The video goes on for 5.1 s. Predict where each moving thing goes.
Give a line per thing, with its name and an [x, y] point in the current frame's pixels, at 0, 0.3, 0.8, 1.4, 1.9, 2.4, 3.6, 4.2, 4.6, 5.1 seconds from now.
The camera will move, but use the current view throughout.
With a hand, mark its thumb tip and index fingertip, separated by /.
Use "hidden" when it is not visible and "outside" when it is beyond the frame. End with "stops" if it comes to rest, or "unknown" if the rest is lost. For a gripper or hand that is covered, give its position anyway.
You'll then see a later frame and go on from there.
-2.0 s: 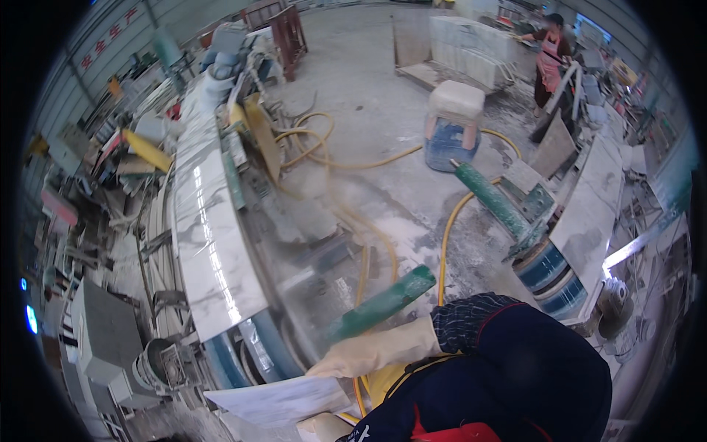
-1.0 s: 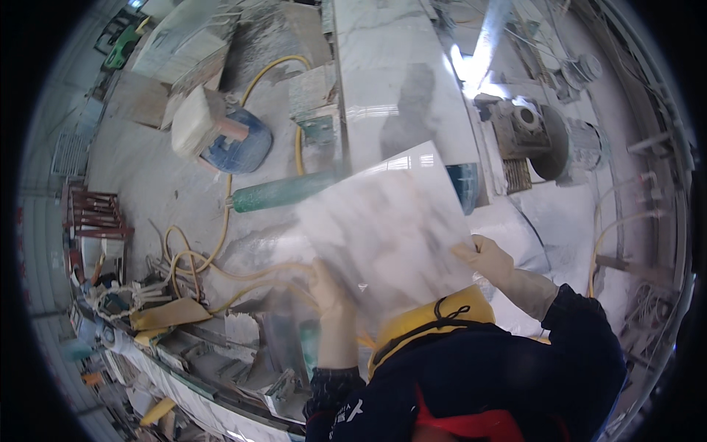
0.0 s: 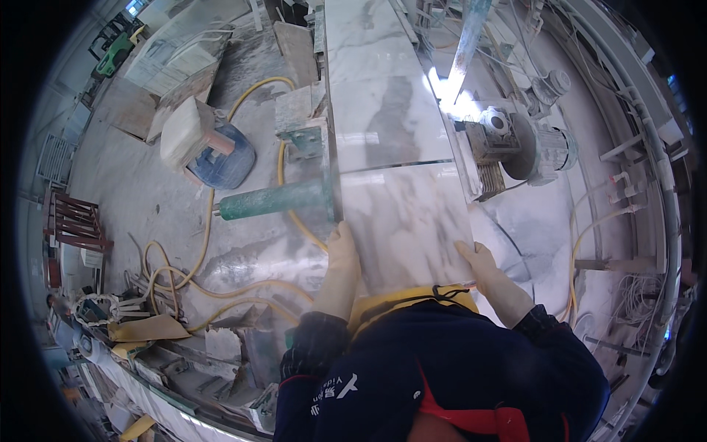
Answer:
white marble tile with grey veins: [405, 227] [405, 223] [407, 217] [404, 212] [390, 211] [386, 213] [384, 199] [394, 191] [400, 187] [397, 184]
left hand: [345, 223]/[357, 223] [345, 217]/[354, 223] [345, 221]/[355, 219] [343, 216]/[352, 218] [334, 233]/[343, 235] [338, 237]/[344, 245] [328, 228]/[340, 238] [324, 261]/[339, 257] [325, 315]/[333, 312] [344, 362]/[349, 357]
right hand: [457, 243]/[454, 247] [456, 239]/[453, 242] [456, 233]/[453, 236] [458, 219]/[467, 204] [386, 171]/[388, 143] unknown

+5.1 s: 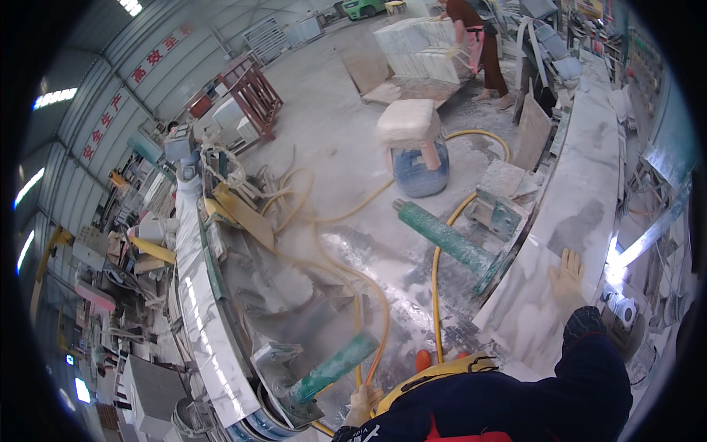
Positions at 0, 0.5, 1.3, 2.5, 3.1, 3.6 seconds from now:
white marble tile with grey veins: [556, 294] [530, 309] [541, 306] [573, 276] [585, 279] [597, 272]

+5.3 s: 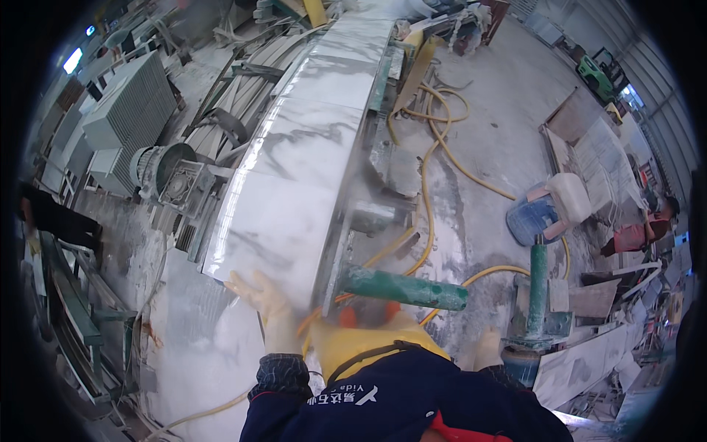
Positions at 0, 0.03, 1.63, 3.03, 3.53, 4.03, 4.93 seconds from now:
white marble tile with grey veins: [272, 232] [270, 233] [261, 241] [310, 285] [541, 336] [555, 395] [531, 395]
left hand: [254, 272]/[232, 272] [255, 273]/[232, 272] [259, 286]/[240, 285] [241, 291]/[255, 279] [417, 268]/[417, 263] [522, 338]/[513, 341] [516, 349]/[505, 349]
right hand: [479, 328]/[478, 327] [481, 321]/[480, 320] [445, 247]/[445, 242] [347, 305]/[328, 279] [498, 364]/[488, 353] [491, 421]/[481, 419] [472, 422]/[464, 419]

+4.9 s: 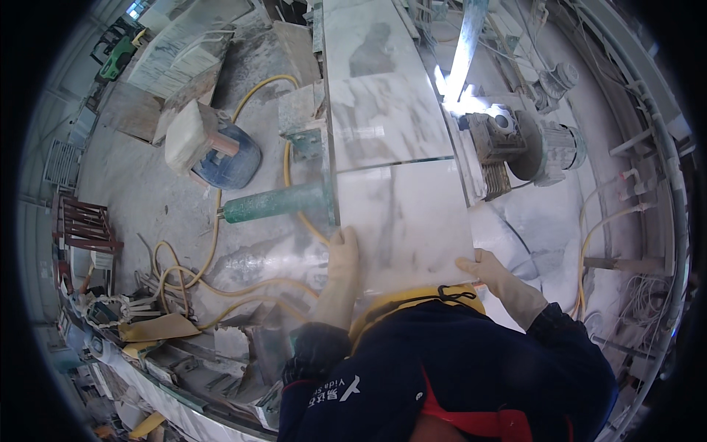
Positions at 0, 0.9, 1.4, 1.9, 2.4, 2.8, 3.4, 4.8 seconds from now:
white marble tile with grey veins: [403, 227] [403, 212] [392, 206] [392, 200] [391, 193] [391, 190] [389, 188] [405, 186]
left hand: [348, 229]/[354, 232] [350, 218]/[348, 214] [372, 227]/[367, 201] [371, 224]/[364, 199] [348, 232]/[352, 237] [346, 228]/[355, 237] [343, 226]/[348, 231] [302, 361]/[300, 357]
right hand: [457, 262]/[455, 262] [462, 230]/[468, 212] [397, 175]/[399, 149] [390, 173]/[396, 146] [390, 171]/[395, 143] [390, 169]/[396, 140] [388, 162]/[393, 135] [396, 143]/[397, 116]

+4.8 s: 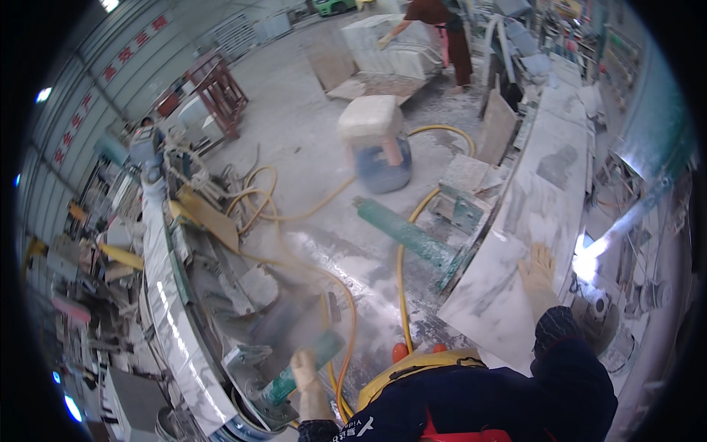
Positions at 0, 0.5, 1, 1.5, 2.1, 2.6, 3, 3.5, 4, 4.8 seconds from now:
white marble tile with grey veins: [500, 301] [504, 296] [510, 285] [517, 279] [522, 277] [521, 275] [517, 272] [508, 277] [522, 258] [522, 258]
white marble tile with grey veins: [203, 394] [203, 394] [203, 394] [203, 394] [203, 394] [203, 394] [203, 394] [203, 394] [203, 394] [208, 421]
left hand: [307, 352]/[307, 348] [255, 410]/[248, 415] [245, 417]/[235, 421] [252, 414]/[237, 418] [243, 405]/[230, 407] [246, 410]/[229, 410] [258, 416]/[241, 418] [266, 416]/[245, 416] [261, 422]/[248, 420] [239, 414]/[225, 413]
right hand: [520, 264]/[536, 245] [525, 258]/[540, 240] [530, 252]/[537, 243] [530, 249]/[532, 244] [527, 268]/[535, 255] [524, 272]/[533, 258] [503, 270]/[510, 251] [472, 279]/[472, 260] [397, 302]/[393, 285] [263, 371]/[262, 360]

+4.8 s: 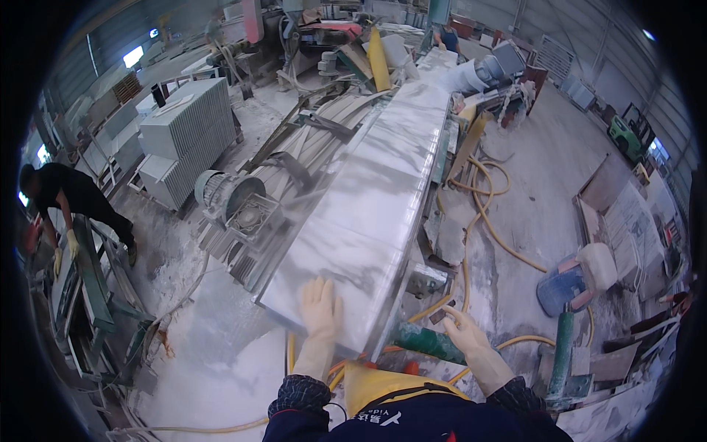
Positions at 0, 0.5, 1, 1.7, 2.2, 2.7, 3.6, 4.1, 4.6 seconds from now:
white marble tile with grey veins: [330, 282] [330, 283] [334, 285] [329, 291] [360, 300] [533, 372] outside stops
left hand: [339, 301]/[329, 283] [335, 304]/[327, 287] [332, 308]/[326, 292] [303, 330]/[309, 327] [343, 315]/[342, 312] [483, 343]/[473, 342] [535, 411]/[523, 413] [531, 411]/[519, 411] [536, 410]/[525, 409]
right hand: [447, 322]/[447, 310] [416, 300]/[416, 284] [400, 275]/[397, 274] [370, 298]/[376, 297] [414, 370]/[401, 354] [526, 410]/[519, 399] outside outside outside

